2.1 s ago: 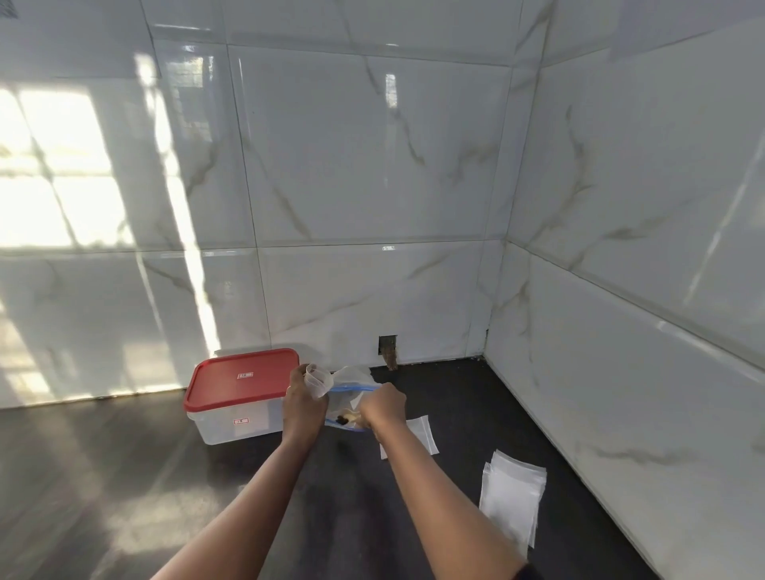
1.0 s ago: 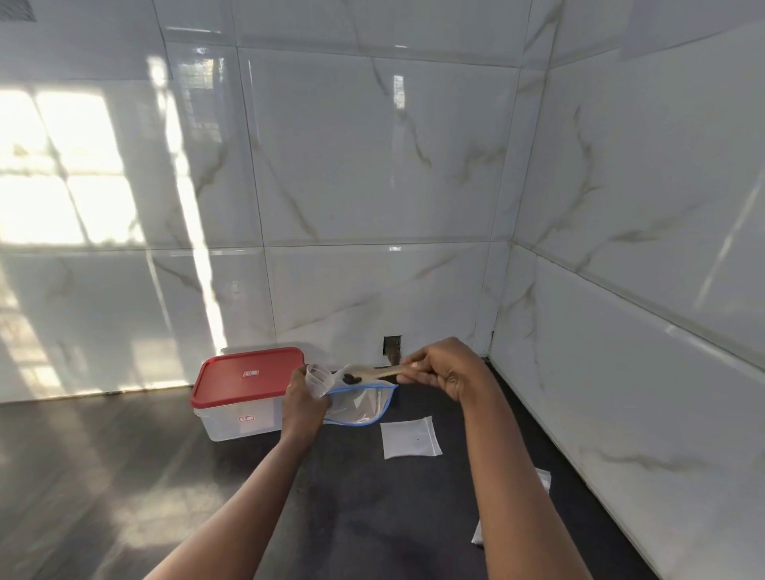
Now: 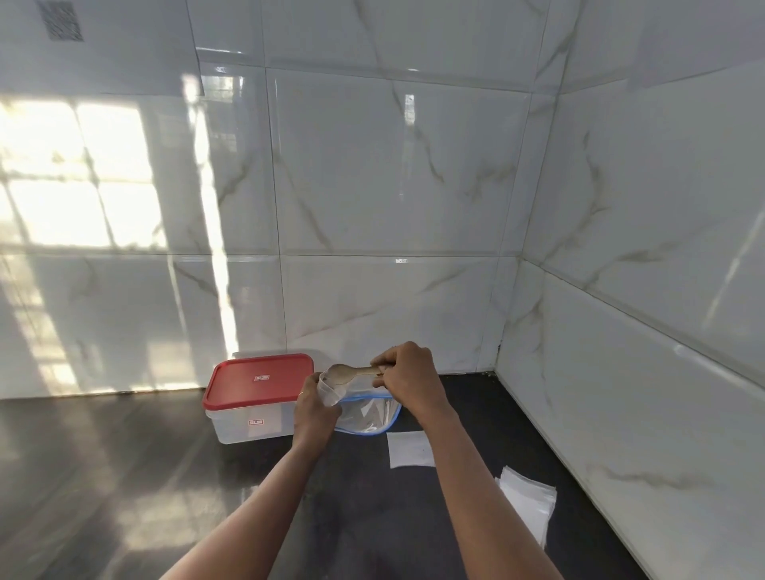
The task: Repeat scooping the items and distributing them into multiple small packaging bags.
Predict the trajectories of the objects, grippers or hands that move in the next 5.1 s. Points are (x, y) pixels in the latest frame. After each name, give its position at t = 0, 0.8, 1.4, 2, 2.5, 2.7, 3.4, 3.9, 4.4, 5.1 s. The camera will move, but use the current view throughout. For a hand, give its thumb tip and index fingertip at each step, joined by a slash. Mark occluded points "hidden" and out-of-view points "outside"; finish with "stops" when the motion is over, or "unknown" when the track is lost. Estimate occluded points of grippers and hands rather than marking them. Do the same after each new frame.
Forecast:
wooden spoon: (356, 372) (363, 429) (386, 464) stops
large plastic bag with blue zipper: (365, 408) (371, 410) (355, 436) stops
small clear zip bag: (330, 391) (342, 407) (364, 399) (443, 440) (478, 458) (480, 452) (497, 487) (506, 559) (504, 558) (515, 541)
small clear zip bag: (410, 450) (410, 450) (410, 450) (410, 450) (410, 450) (410, 450) (410, 450) (410, 450) (410, 450) (426, 422)
left hand: (337, 409)/(327, 377) (345, 425)/(341, 390) (380, 408)/(355, 367) (446, 419)/(441, 414) (449, 428)/(460, 429) (457, 420)/(462, 419) (493, 455)/(494, 453) (489, 509)/(496, 507) (486, 502)/(491, 502) (455, 435)/(457, 417)
right hand: (383, 370)/(374, 361) (372, 429)/(363, 434) (376, 413)/(380, 403) (465, 414)/(460, 417) (511, 440)/(500, 444) (490, 436)/(487, 436) (505, 460)/(503, 462) (525, 535)/(518, 523) (544, 544)/(533, 545) (465, 441)/(468, 439)

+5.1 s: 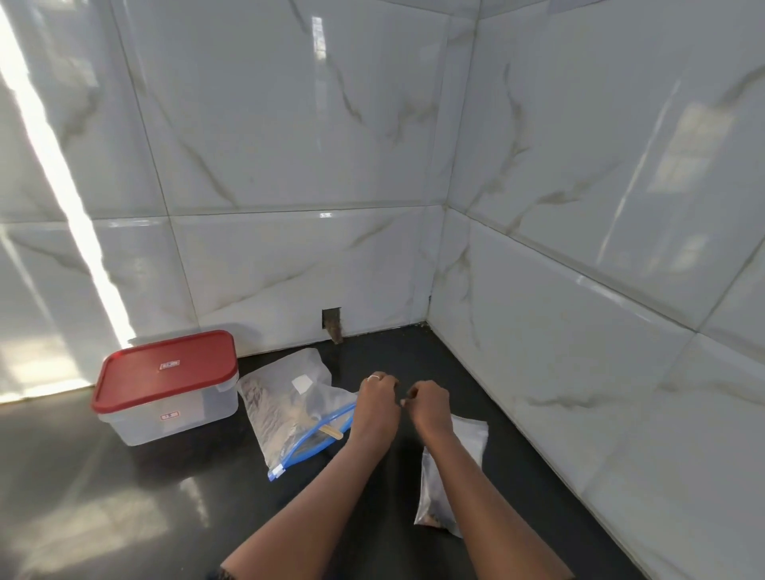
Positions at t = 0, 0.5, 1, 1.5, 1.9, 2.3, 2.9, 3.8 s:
small clear zip bag: (363, 399) (371, 385) (371, 396) (396, 482) (402, 527) (386, 508) (397, 495) (294, 442)
left hand: (395, 394)/(396, 376) (352, 401)/(353, 398) (377, 364)/(369, 389) (380, 400)/(383, 417) (384, 419)/(378, 438) (383, 414)/(371, 435) (400, 474)/(390, 399) (317, 439)/(296, 385)
right hand: (405, 397)/(407, 394) (378, 405)/(386, 401) (379, 386)/(381, 386) (390, 403)/(388, 407) (389, 427)/(386, 420) (380, 429)/(381, 409) (380, 440)/(381, 412) (344, 447)/(337, 444)

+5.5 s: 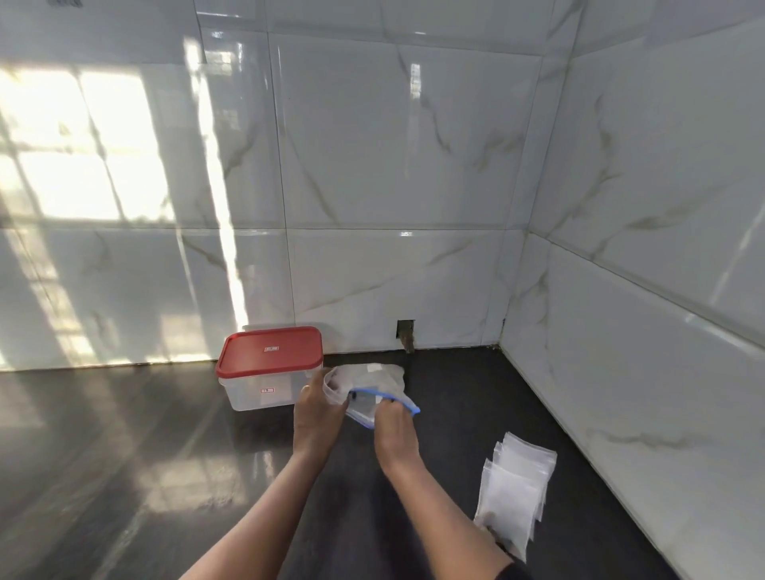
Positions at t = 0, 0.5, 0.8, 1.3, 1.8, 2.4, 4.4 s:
small clear zip bag: (337, 386) (349, 393) (356, 408) (375, 416) (378, 413) (347, 366) (348, 375)
left hand: (348, 391)/(335, 369) (362, 392)/(350, 373) (371, 407)/(363, 389) (386, 416)/(379, 391) (387, 423)/(383, 392) (363, 373)/(351, 350) (368, 378)/(350, 359)
right hand: (390, 416)/(383, 407) (363, 401)/(363, 401) (365, 399)/(375, 392) (353, 379)/(364, 379) (331, 409)/(348, 397) (378, 390)/(375, 393) (374, 388)/(367, 395)

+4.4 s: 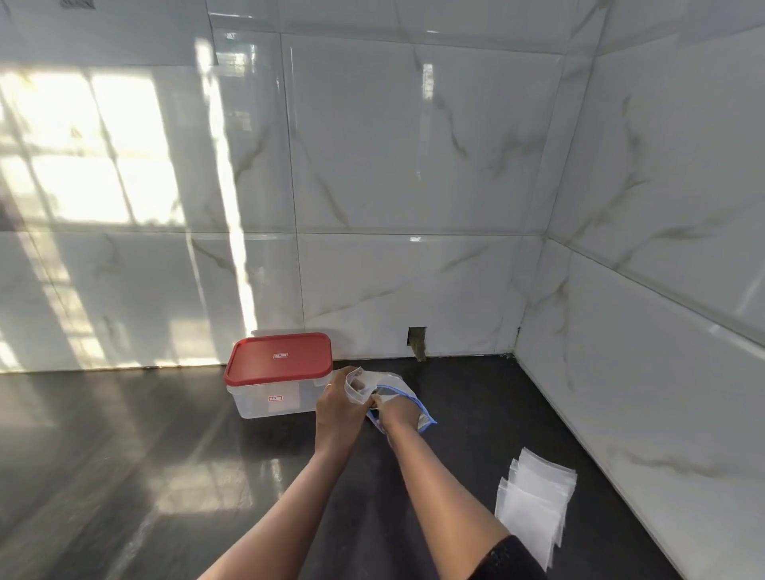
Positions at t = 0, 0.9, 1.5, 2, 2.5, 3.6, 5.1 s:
wooden spoon: (378, 401) (399, 413) (390, 425) (376, 427) (384, 420) (383, 388) (383, 416)
large plastic bag with blue zipper: (393, 393) (395, 396) (387, 401) (383, 404) (385, 397) (394, 409) (385, 397)
small clear zip bag: (359, 386) (363, 392) (365, 397) (352, 401) (350, 399) (361, 400) (349, 397)
left hand: (379, 389)/(361, 369) (382, 399)/(359, 371) (382, 404)/(363, 379) (370, 408)/(351, 385) (367, 405)/(345, 381) (377, 414)/(351, 380) (363, 400)/(339, 384)
right hand: (385, 399)/(377, 406) (428, 416)/(429, 411) (409, 423)/(410, 421) (397, 430)/(394, 428) (406, 422)/(403, 422) (407, 377)/(399, 375) (405, 423)/(394, 422)

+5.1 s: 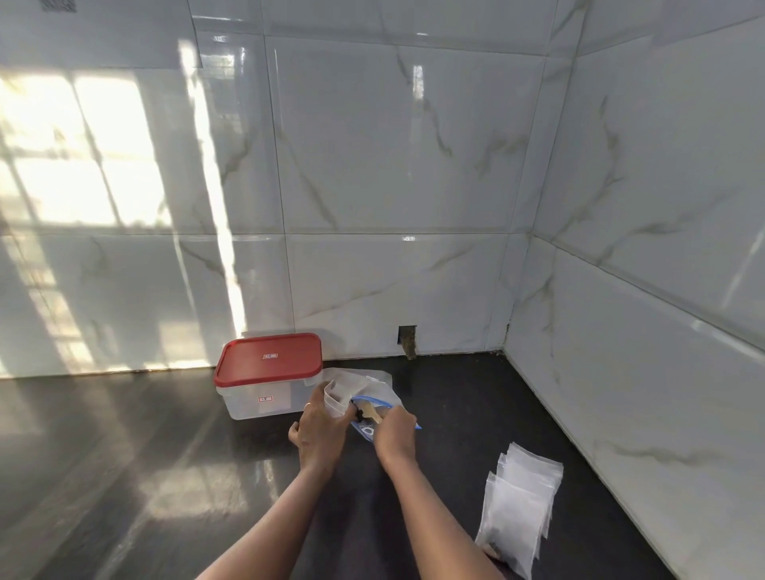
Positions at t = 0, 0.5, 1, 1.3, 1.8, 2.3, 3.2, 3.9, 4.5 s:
wooden spoon: (373, 414) (358, 426) (382, 421) (386, 427) (389, 417) (399, 409) (370, 378) (377, 392) (370, 400)
small clear zip bag: (338, 396) (331, 400) (336, 401) (341, 402) (341, 399) (344, 396) (350, 390) (335, 377) (344, 386)
left hand: (352, 398)/(329, 383) (344, 403)/(321, 387) (351, 402)/(327, 386) (358, 404)/(330, 388) (358, 402)/(331, 386) (361, 399)/(332, 382) (365, 397)/(340, 372) (351, 382)/(328, 366) (357, 386)/(336, 369)
right hand: (395, 420)/(383, 419) (375, 432)/(370, 429) (398, 425)/(395, 423) (404, 426)/(403, 424) (405, 416)/(402, 419) (433, 402)/(418, 407) (390, 368)/(381, 362) (396, 397)/(390, 390) (386, 402)/(380, 407)

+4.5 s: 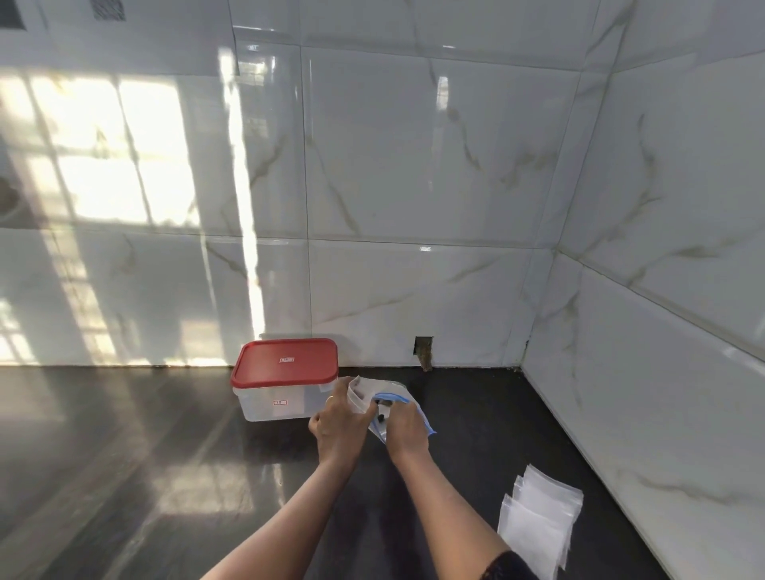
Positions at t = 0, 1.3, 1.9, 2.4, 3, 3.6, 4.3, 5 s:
wooden spoon: (385, 410) (387, 415) (390, 419) (393, 423) (381, 423) (370, 423) (388, 423) (418, 412)
small clear zip bag: (360, 395) (356, 398) (358, 403) (359, 406) (355, 405) (345, 407) (348, 406) (349, 400)
left hand: (374, 396)/(353, 377) (369, 398)/(350, 380) (370, 405)/(352, 385) (373, 407)/(352, 387) (369, 406)/(348, 390) (358, 408)/(337, 392) (360, 409)/(339, 393) (369, 402)/(339, 383)
right hand: (401, 414)/(394, 418) (405, 420)/(399, 423) (412, 431)/(402, 428) (404, 427)/(403, 430) (403, 432)/(399, 423) (383, 418)/(388, 421) (408, 440)/(400, 435) (456, 417)/(445, 419)

